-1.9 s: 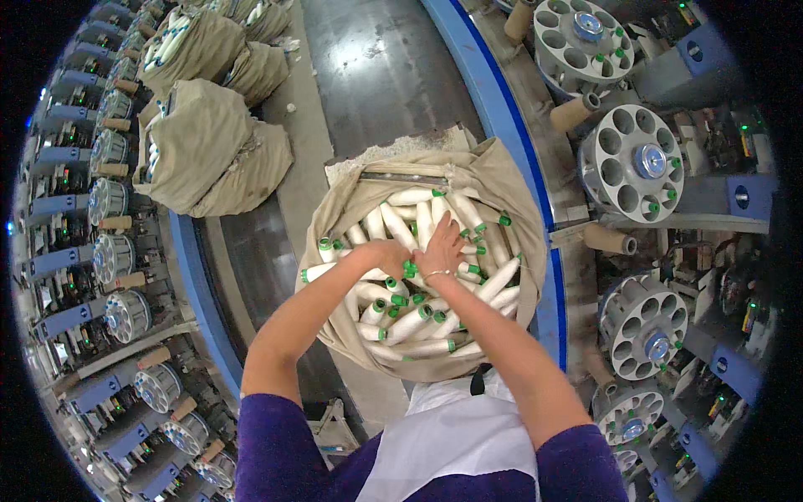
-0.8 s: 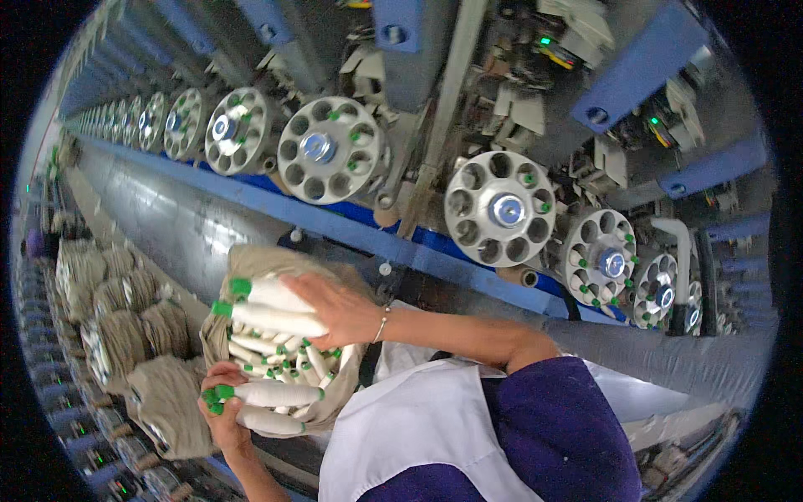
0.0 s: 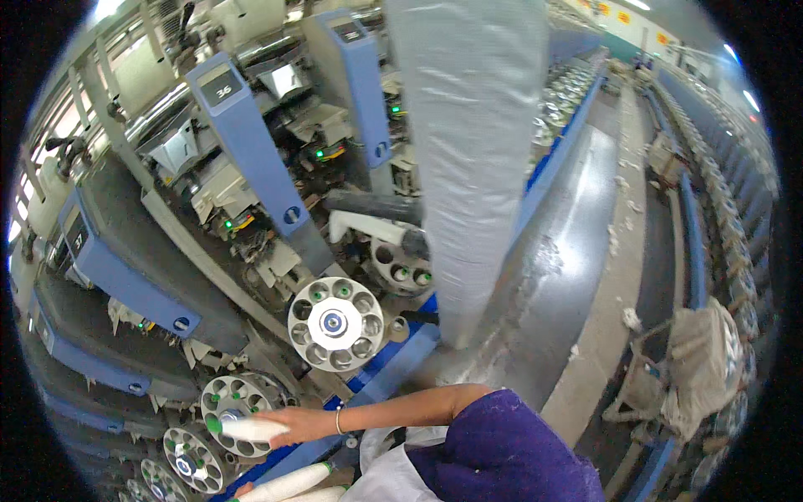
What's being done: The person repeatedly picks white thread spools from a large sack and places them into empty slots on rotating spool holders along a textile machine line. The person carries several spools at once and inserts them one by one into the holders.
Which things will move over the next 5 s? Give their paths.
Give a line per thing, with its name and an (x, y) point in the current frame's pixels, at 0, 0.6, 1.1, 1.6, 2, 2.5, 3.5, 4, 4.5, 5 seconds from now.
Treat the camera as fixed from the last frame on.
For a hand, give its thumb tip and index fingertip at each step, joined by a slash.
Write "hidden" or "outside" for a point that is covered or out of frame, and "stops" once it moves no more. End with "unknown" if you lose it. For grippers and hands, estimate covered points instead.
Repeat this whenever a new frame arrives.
bunch of white thread spools: (282, 477) outside (694, 328) (630, 339) (451, 445) (335, 497) outside outside (258, 497) (271, 483)
left hand: (265, 482)/(254, 472) (308, 501)/(290, 477) (697, 414)/(676, 368) (631, 354)/(602, 327) (388, 480)/(382, 444) outside/(275, 484) outside/(215, 491) outside (205, 497)/(207, 484) (217, 484)/(224, 471)
right hand: (265, 444)/(242, 405) (350, 499)/(325, 493) (646, 254)/(620, 263) (633, 280)/(628, 294) (579, 307)/(574, 322) (403, 447)/(380, 402) (331, 470)/(333, 469) (348, 454)/(351, 460) outside (302, 491)/(306, 488)

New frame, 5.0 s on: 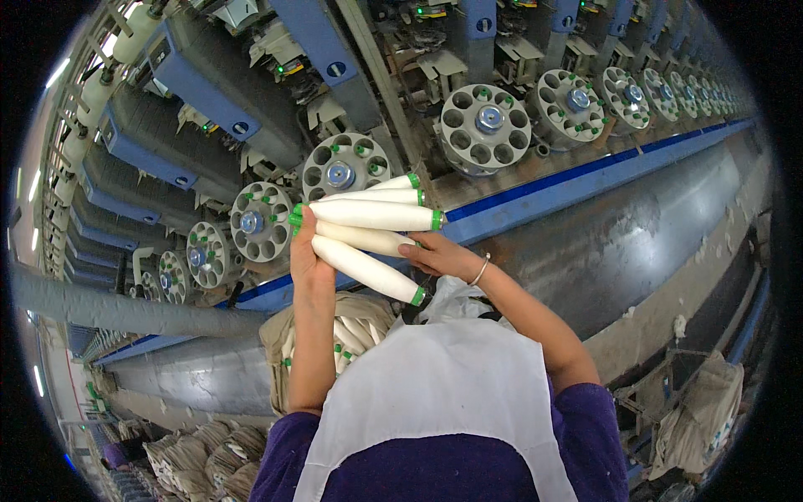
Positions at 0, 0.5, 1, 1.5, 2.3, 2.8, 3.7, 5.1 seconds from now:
bunch of white thread spools: (366, 228) (358, 223) (399, 190) (439, 128) (503, 123) (485, 132) hidden hidden
left hand: (305, 208)/(318, 202) (293, 210)/(306, 202) (345, 170)/(350, 167) (392, 100)/(399, 104) (510, 119)/(512, 111) (483, 147)/(491, 135) (444, 150)/(438, 141) (320, 398)/(313, 399)
right hand: (398, 247)/(396, 253) (445, 210)/(445, 223) (479, 215)/(469, 219) (525, 139)/(523, 153) (535, 133)/(524, 134) (512, 131)/(505, 140) (478, 135)/(473, 129) (378, 299)/(374, 301)

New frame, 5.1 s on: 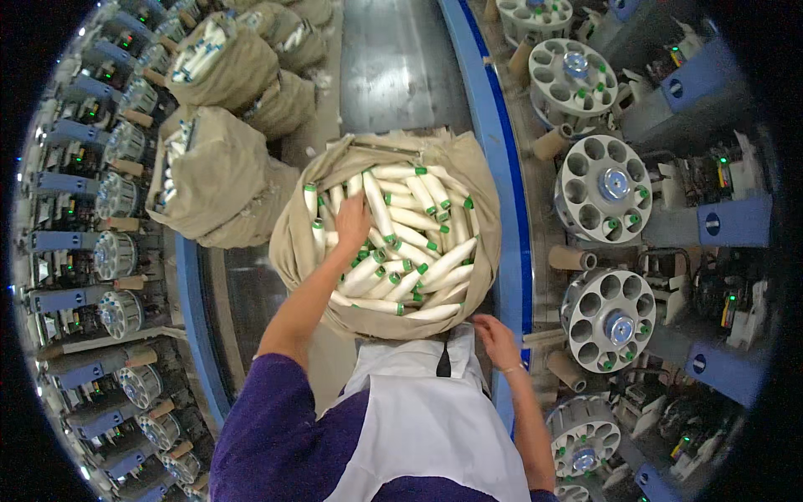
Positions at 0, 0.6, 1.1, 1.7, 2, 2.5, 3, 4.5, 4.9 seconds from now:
large beige sack of green-tipped spools: (386, 236) (388, 241) (357, 218) (377, 216) stops
bunch of white thread spools: (355, 195) (313, 275) (299, 280) (296, 245) (307, 253) (309, 241) (325, 239) (595, 262) (591, 121)
left hand: (364, 211)/(362, 199) (350, 273)/(350, 257) (322, 276)/(320, 260) (316, 235)/(312, 218) (343, 251)/(351, 235) (339, 223)/(341, 206) (351, 229)/(354, 211) (630, 241)/(611, 221) (579, 35)/(580, 59)
right hand: (483, 331)/(481, 321) (422, 345)/(423, 335) (442, 299)/(433, 287) (416, 283)/(418, 281) (454, 211)/(454, 202) (443, 208)/(460, 190) (511, 239)/(518, 230) (613, 258)/(589, 235) (593, 208)/(578, 200)

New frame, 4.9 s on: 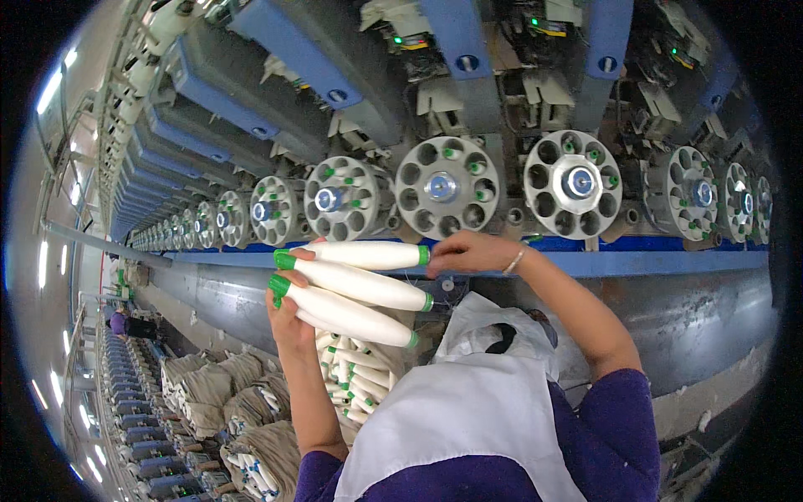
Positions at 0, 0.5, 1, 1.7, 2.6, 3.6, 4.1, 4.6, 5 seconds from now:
bunch of white thread spools: (351, 291) (289, 303) (392, 251) (527, 177) (552, 152) (571, 162) (541, 159) (515, 169) (505, 172)
left hand: (287, 305)/(306, 287) (233, 322)/(248, 297) (328, 303)/(337, 255) (448, 135)/(455, 114) (511, 90)/(501, 71) (541, 141)/(512, 102) (492, 120)/(477, 102) (445, 121)/(461, 118) (434, 122)/(452, 120)
right hand: (433, 258)/(428, 263) (425, 225)/(408, 231) (447, 225)/(455, 240) (627, 173)/(616, 192) (633, 180)/(628, 197) (574, 190)/(565, 215) (624, 181)/(617, 191) (577, 209)/(561, 186) (583, 201)/(577, 219)

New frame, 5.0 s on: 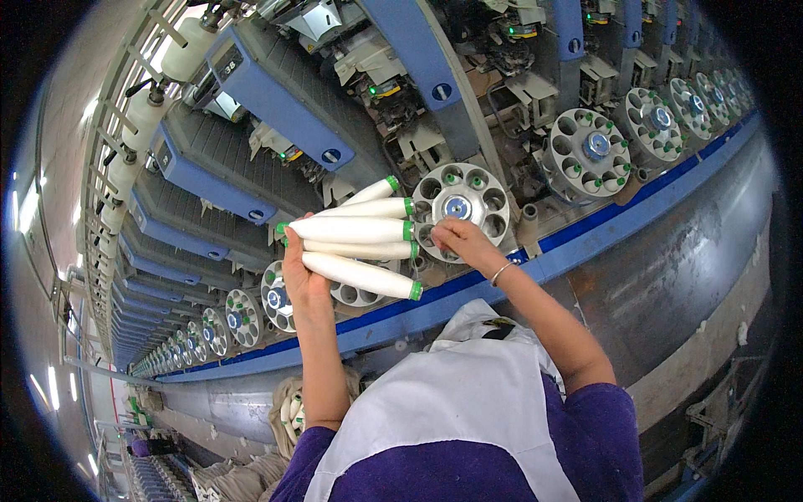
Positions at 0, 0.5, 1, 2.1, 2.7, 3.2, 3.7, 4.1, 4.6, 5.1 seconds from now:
bunch of white thread spools: (356, 238) (360, 237) (359, 233) (374, 214) (367, 207) (397, 223) (455, 219) (467, 229) (430, 221) (403, 224)
left hand: (285, 227)/(306, 217) (294, 227)/(314, 218) (293, 221)/(309, 209) (305, 206)/(318, 193) (297, 205)/(309, 192) (323, 200)/(340, 192) (429, 185)/(434, 175) (483, 239)/(488, 225) (412, 176)/(420, 166) (377, 192)/(382, 194)
right hand: (435, 230)/(440, 246) (436, 225)/(438, 243) (449, 252)/(447, 247) (473, 236)/(463, 239) (475, 221)/(473, 235) (500, 197)/(494, 196) (544, 243)/(542, 251) (532, 210)/(521, 220) (447, 227)/(449, 213) (484, 230)/(484, 233)

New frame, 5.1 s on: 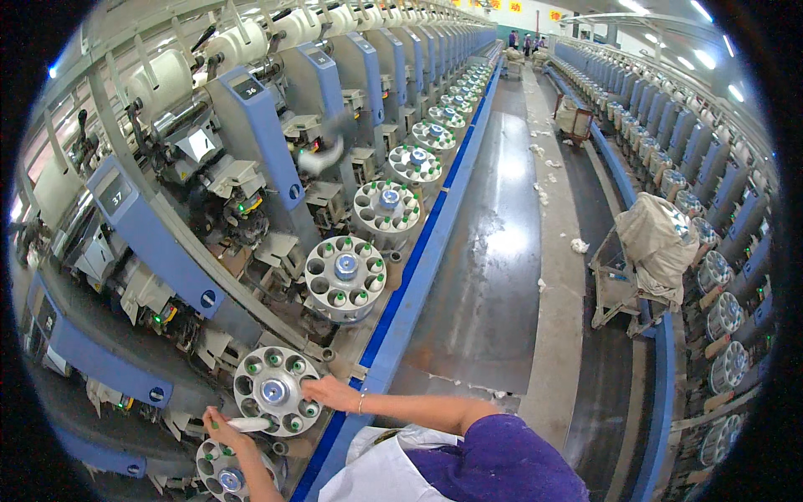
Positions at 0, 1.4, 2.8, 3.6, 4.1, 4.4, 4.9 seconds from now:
left hand: (209, 409)/(213, 408) (235, 402)/(232, 396) outside outside outside outside outside
right hand: (304, 392)/(306, 393) (385, 369)/(380, 371) outside outside outside outside outside

